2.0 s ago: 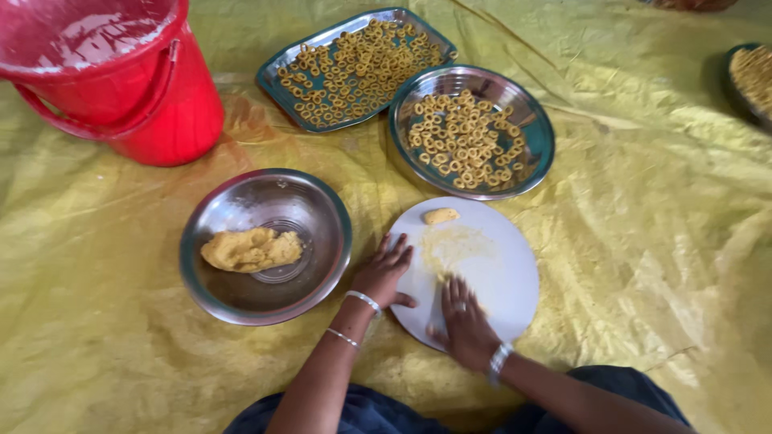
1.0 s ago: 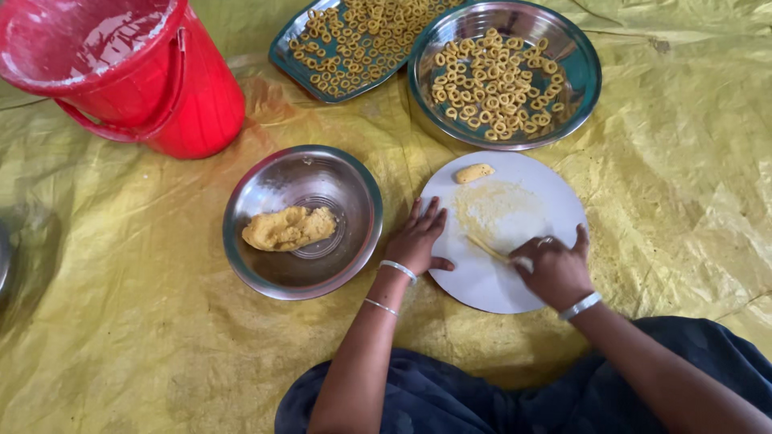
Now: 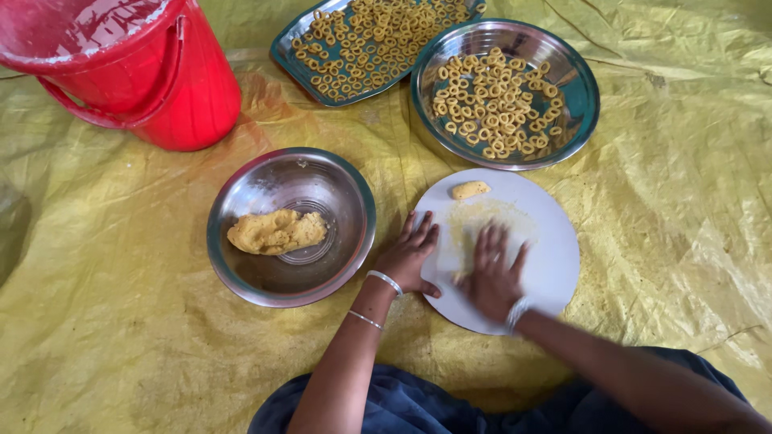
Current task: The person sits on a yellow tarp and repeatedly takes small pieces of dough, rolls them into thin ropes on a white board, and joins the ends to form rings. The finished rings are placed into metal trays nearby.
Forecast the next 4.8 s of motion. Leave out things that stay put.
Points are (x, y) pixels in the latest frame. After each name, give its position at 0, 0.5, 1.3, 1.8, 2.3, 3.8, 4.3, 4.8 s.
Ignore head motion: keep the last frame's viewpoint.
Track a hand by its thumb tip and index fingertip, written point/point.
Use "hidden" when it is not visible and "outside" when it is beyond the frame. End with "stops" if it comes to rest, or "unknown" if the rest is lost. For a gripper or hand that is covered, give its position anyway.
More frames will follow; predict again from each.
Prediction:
thin yellow dough rope: hidden hidden (481, 235) (473, 250) (507, 243) (534, 243) (485, 238) (530, 275)
right hand: (455, 280)/(486, 231) (446, 306)/(464, 255) (472, 229)/(498, 188) (461, 259)/(483, 204) (523, 208)/(538, 173) (460, 248)/(489, 207) (478, 212)/(514, 170) (462, 263)/(485, 217)

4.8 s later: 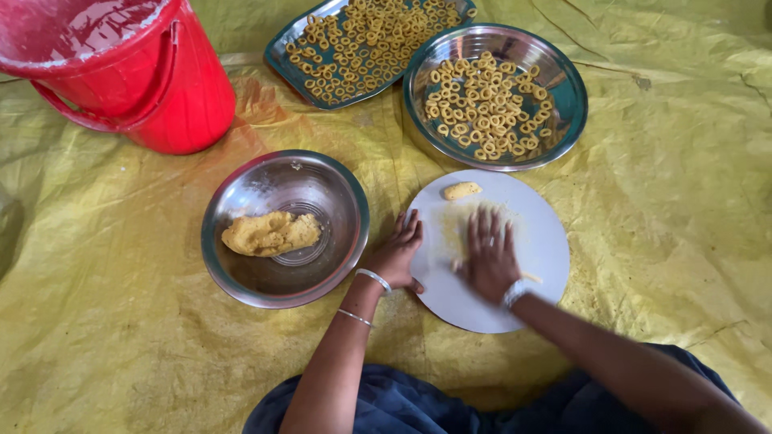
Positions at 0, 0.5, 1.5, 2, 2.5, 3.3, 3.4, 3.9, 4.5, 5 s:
thin yellow dough rope: (523, 275) (480, 277) (500, 232) (486, 229) (461, 259) (484, 248) (508, 266) (511, 266) (514, 268) (489, 245)
right hand: (456, 264)/(477, 218) (473, 305)/(493, 249) (505, 207)/(530, 161) (497, 223)/(525, 177) (467, 306)/(479, 242) (441, 253)/(458, 203) (434, 274)/(452, 224) (437, 262)/(459, 213) (443, 266)/(460, 219) (444, 246)/(463, 201)

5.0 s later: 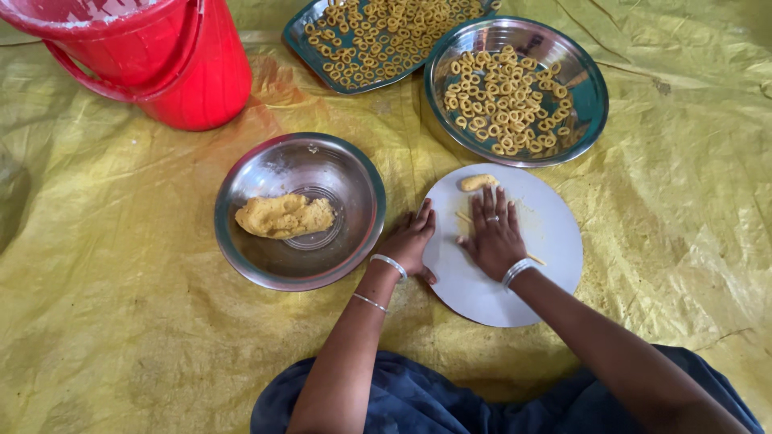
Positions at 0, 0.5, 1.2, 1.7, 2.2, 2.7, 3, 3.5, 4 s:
thin yellow dough rope: (501, 239) (496, 246) (518, 257) (507, 252) (544, 243) (534, 231) (542, 246) (541, 262) (535, 278)
small yellow dough ring: hidden hidden hidden hidden hidden (531, 248) (538, 247) (533, 255) (511, 269)
left hand: (431, 286)/(434, 212) (430, 286)/(433, 212) (426, 278)/(431, 217) (506, 299)/(505, 299) (514, 231)/(512, 230) (523, 235)/(516, 222) (528, 235)/(526, 231) (522, 249)/(503, 211) (514, 262)/(501, 215)
right hand: (455, 238)/(477, 194) (454, 249)/(467, 207) (453, 228)/(453, 228) (498, 225)/(500, 214) (563, 246)/(561, 239) (543, 255)/(542, 245) (549, 256)/(555, 241) (551, 258)/(557, 240) (525, 264)/(518, 258)

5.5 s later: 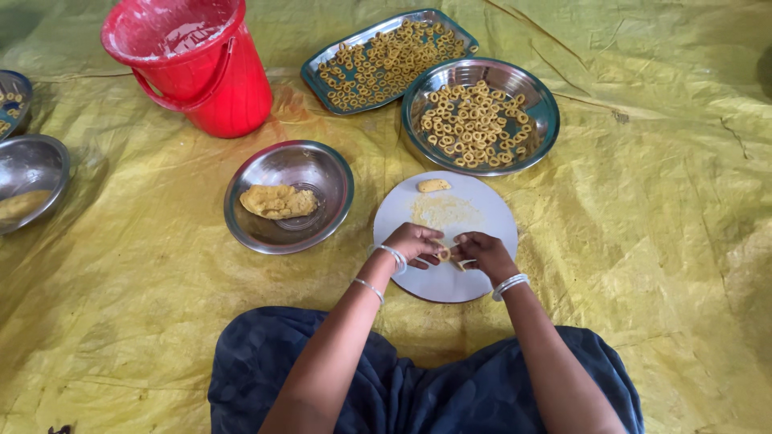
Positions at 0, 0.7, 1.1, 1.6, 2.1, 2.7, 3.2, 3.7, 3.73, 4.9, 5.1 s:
thin yellow dough rope: (460, 262) (445, 250) (445, 250) (448, 246) (449, 254) (446, 250) (448, 248) (448, 238) (449, 239) (459, 248) (453, 264)
small yellow dough ring: (443, 254) (424, 269) hidden hidden hidden hidden hidden hidden hidden hidden hidden
left hand: (441, 249)/(442, 235) (434, 258)/(434, 260) (456, 104)/(460, 101) (425, 237)/(435, 230) (429, 248)/(441, 241) (438, 261)/(443, 261) (435, 246)/(436, 244) (440, 238)/(440, 229) (441, 238)/(441, 229) (454, 247)/(450, 227) (451, 256)/(446, 235)
right hand: (464, 240)/(457, 243) (480, 236)/(471, 230) (478, 240)/(472, 235) (491, 229)/(487, 221) (486, 250)/(464, 237) (457, 263)/(460, 260) (461, 258)/(468, 245) (467, 239)/(467, 233) (468, 239)/(468, 232) (466, 243)/(469, 231) (464, 252)/(455, 239)

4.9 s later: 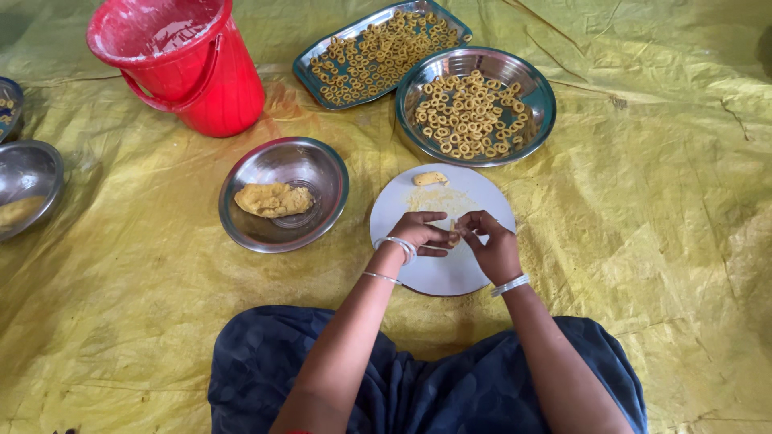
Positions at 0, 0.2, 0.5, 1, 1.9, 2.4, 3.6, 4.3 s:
thin yellow dough rope: (455, 236) (450, 252) (447, 254) (445, 250) (446, 131) hidden hidden hidden
left hand: (451, 236)/(446, 216) (448, 245)/(443, 223) (445, 246)/(442, 225) (439, 242)/(447, 242) (451, 133)/(450, 120) (388, 237)/(392, 219) (395, 225)/(390, 186) (391, 226)/(390, 188)
right hand: (461, 231)/(464, 219) (460, 239)/(450, 227) (452, 247)/(448, 239) (484, 228)/(477, 226) (481, 232)/(473, 231) (472, 220)/(468, 215) (452, 187)/(443, 167) (458, 222)/(449, 214)

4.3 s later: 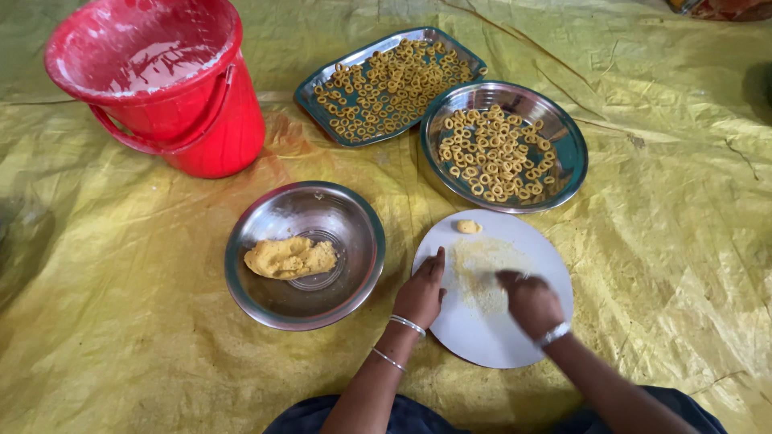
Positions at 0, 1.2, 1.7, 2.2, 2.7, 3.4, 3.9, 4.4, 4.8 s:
thin yellow dough rope: (502, 280) hidden hidden (537, 319) (516, 324) (489, 302) (472, 288) (486, 273) (526, 346)
left hand: (441, 291)/(440, 249) (445, 324)/(440, 248) (445, 323)/(441, 249) (449, 320)/(439, 248) (447, 318)/(437, 248) (446, 319)/(437, 250) (448, 321)/(438, 250) (445, 322)/(434, 251) (444, 284)/(426, 243)
right hand: (512, 284)/(498, 274) (476, 279)/(511, 243) (509, 224)/(552, 203) (470, 320)/(492, 276) (457, 349)/(473, 298) (473, 339)/(487, 285) (475, 293)/(500, 247) (483, 253)/(517, 217) (460, 327)/(482, 281)

